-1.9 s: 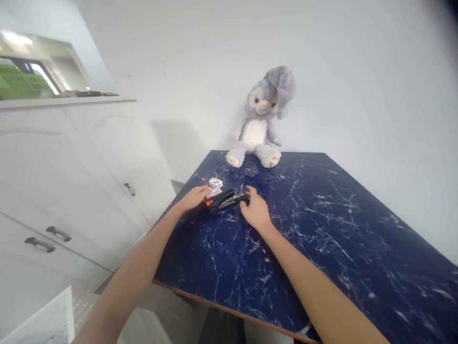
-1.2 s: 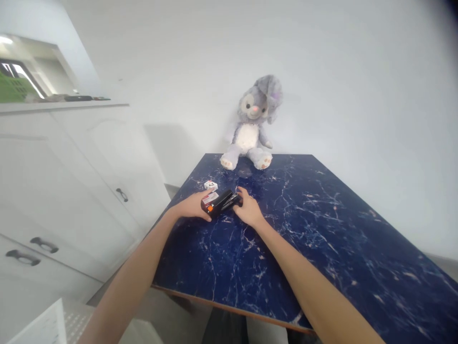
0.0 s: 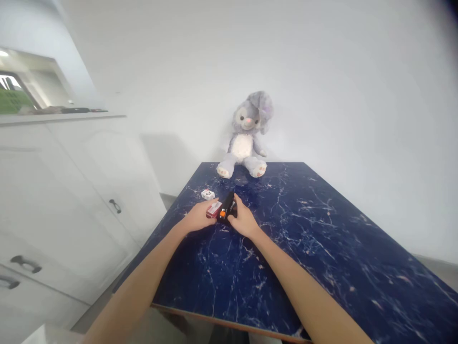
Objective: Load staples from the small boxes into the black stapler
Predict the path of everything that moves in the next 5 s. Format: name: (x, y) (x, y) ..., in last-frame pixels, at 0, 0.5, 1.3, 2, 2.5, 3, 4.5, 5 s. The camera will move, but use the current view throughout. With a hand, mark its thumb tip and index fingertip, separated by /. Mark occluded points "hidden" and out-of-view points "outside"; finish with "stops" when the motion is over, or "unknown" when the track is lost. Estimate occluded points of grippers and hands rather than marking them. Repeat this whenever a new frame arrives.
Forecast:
small white box with black picture: (208, 194) (209, 193) (222, 197) stops
red and white staple box: (213, 208) (205, 202) (204, 210) (203, 208) (203, 208) (207, 204) (213, 199) (213, 199)
left hand: (214, 220)/(218, 199) (201, 195)/(202, 188) (210, 193)/(207, 197) (189, 190)/(194, 195) (187, 191)/(188, 200) (214, 208)/(211, 199) (224, 214)/(223, 209) (228, 218)/(222, 210)
right hand: (231, 216)/(234, 194) (235, 213)/(234, 196) (232, 211)/(233, 197) (255, 190)/(249, 197) (270, 186)/(265, 198) (228, 213)/(230, 190) (246, 212)/(246, 209) (246, 211)/(246, 212)

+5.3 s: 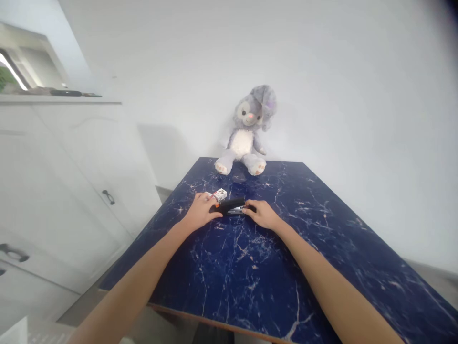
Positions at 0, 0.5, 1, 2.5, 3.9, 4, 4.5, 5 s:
black stapler with orange button: (230, 206) (231, 209) (231, 208) (249, 213) (268, 220) (269, 220) (276, 220) (289, 215)
red and white staple box: hidden hidden hidden (226, 234) (231, 245) stops
left hand: (223, 215)/(218, 206) (220, 217)/(218, 209) (219, 216)/(217, 208) (232, 240)/(238, 233) (245, 212)/(249, 199) (249, 218)/(251, 198) (253, 230)/(259, 213) (249, 221)/(254, 209)
right hand: (244, 210)/(244, 211) (244, 214)/(245, 211) (244, 214)/(249, 207) (257, 224)/(253, 204) (267, 229)/(274, 229) (267, 229)/(275, 229) (271, 229)/(276, 230) (291, 234)/(290, 232)

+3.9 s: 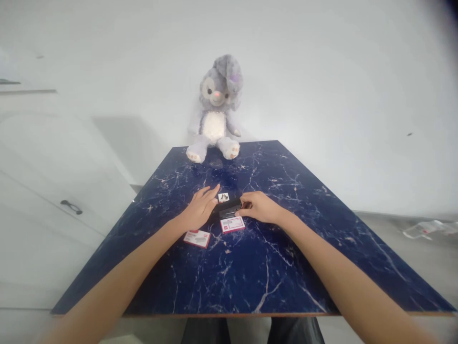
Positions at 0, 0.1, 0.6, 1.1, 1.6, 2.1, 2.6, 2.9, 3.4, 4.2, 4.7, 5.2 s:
red and white staple box: (197, 238) (197, 238) (197, 238) (197, 238) (192, 241) (220, 201) (216, 196) (208, 190) (212, 198) (215, 195) (215, 192) (221, 198)
left hand: (214, 201)/(219, 186) (218, 206)/(220, 185) (223, 217)/(230, 199) (218, 210)/(223, 197) (198, 200)/(206, 197) (205, 195)/(217, 190) (210, 196)/(212, 192) (201, 192)/(204, 187) (206, 194)/(206, 192) (208, 193)/(209, 193) (207, 193)/(207, 191) (215, 202)/(212, 197)
right hand: (238, 214)/(246, 212) (238, 214)/(246, 212) (242, 214)/(247, 213) (259, 215)/(259, 213) (197, 247)/(201, 233) (227, 207)/(219, 193) (230, 204)/(224, 190) (232, 201)/(225, 193) (231, 202)/(229, 200) (235, 196)/(232, 196) (246, 182)/(245, 184) (235, 191)/(237, 193)

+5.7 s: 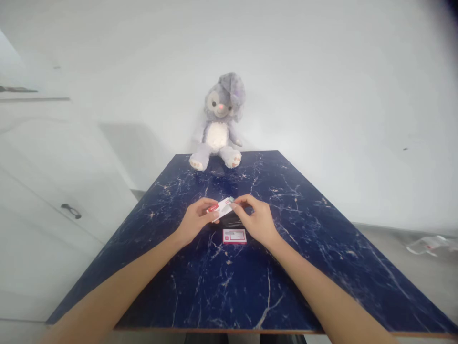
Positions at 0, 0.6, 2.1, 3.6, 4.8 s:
red and white staple box: (221, 208) (224, 228) (213, 244) stops
left hand: (219, 215)/(217, 205) (215, 232)/(223, 222) (218, 222)/(220, 215) (217, 222)/(219, 216) (219, 231)/(217, 221)
right hand: (235, 205)/(235, 205) (257, 190)/(251, 186) (251, 221)/(249, 220) (252, 222)/(250, 216) (262, 225)/(261, 225)

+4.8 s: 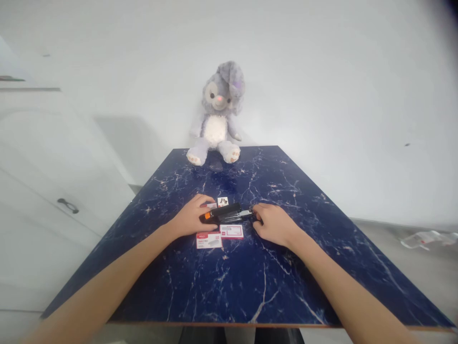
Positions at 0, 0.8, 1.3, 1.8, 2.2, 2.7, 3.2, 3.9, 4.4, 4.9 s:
black stapler with orange button: (223, 214) (220, 213) (220, 213) (224, 217) (229, 221) (227, 230) (227, 230) (227, 230) (227, 230) (229, 223)
red and white staple box: (232, 231) (232, 231) (232, 231) (239, 231) (243, 232) (242, 228) (244, 224) (244, 224) (235, 209) (221, 223)
red and white staple box: (209, 241) (209, 241) (209, 241) (208, 251) (209, 258) (209, 258) (212, 256) (214, 228) (221, 225) (223, 235)
red and white staple box: (212, 205) (212, 205) (211, 207) (209, 209) (208, 210) (215, 232) (211, 242) (211, 242) (211, 242) (216, 244)
left hand: (215, 227)/(214, 217) (217, 227)/(217, 216) (218, 228)/(218, 217) (225, 236)/(220, 228) (211, 217)/(217, 210) (217, 238)/(224, 216) (205, 277)/(223, 246) (216, 246)/(223, 232) (215, 222)/(214, 220) (220, 242)/(219, 233)
right hand: (259, 221)/(258, 220) (252, 223)/(252, 221) (248, 225)/(243, 226) (251, 214)/(239, 209) (239, 225)/(236, 199) (244, 241)/(238, 205) (242, 238)/(241, 211) (242, 237)/(239, 216) (230, 226)/(232, 209) (244, 210)/(244, 224)

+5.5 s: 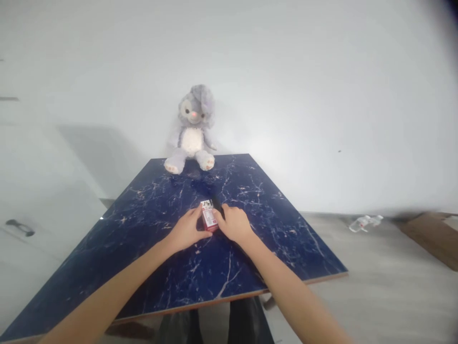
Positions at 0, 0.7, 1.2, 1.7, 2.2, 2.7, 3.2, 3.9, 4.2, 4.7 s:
black stapler with orange button: (218, 207) (270, 185) (274, 183) (270, 185) (270, 185) (270, 185) (221, 185) (160, 199) stops
small white box with black picture: (205, 204) (256, 182) (256, 183) (256, 183) (256, 183) (256, 183) (218, 188) hidden hidden hidden
red and white staple box: (210, 218) (261, 189) (262, 190) (262, 190) (262, 190) (262, 190) (223, 193) (162, 194) (156, 194) (156, 194)
red and white staple box: (212, 227) (244, 208) (262, 197) (262, 197) (262, 197) (262, 197) (225, 201) hidden hidden hidden
red and white staple box: (213, 230) (247, 210) (263, 200) (263, 200) (263, 200) (263, 200) (226, 205) hidden hidden hidden
left hand: (212, 232)/(207, 204) (266, 199)/(263, 188) (236, 192)/(229, 179) (211, 197)/(213, 196) (214, 197)/(213, 190) (194, 195)/(197, 186) (144, 192)/(132, 180) (155, 198)/(151, 190) (149, 196)/(145, 188) (148, 199)/(144, 191)
right hand: (216, 210)/(223, 213) (269, 185)/(271, 190) (281, 182)/(277, 183) (216, 203)/(210, 199) (218, 201)/(219, 191) (272, 176)/(270, 173) (225, 186)/(227, 184) (177, 197)/(179, 183) (179, 199)/(176, 189) (185, 197)/(179, 191)

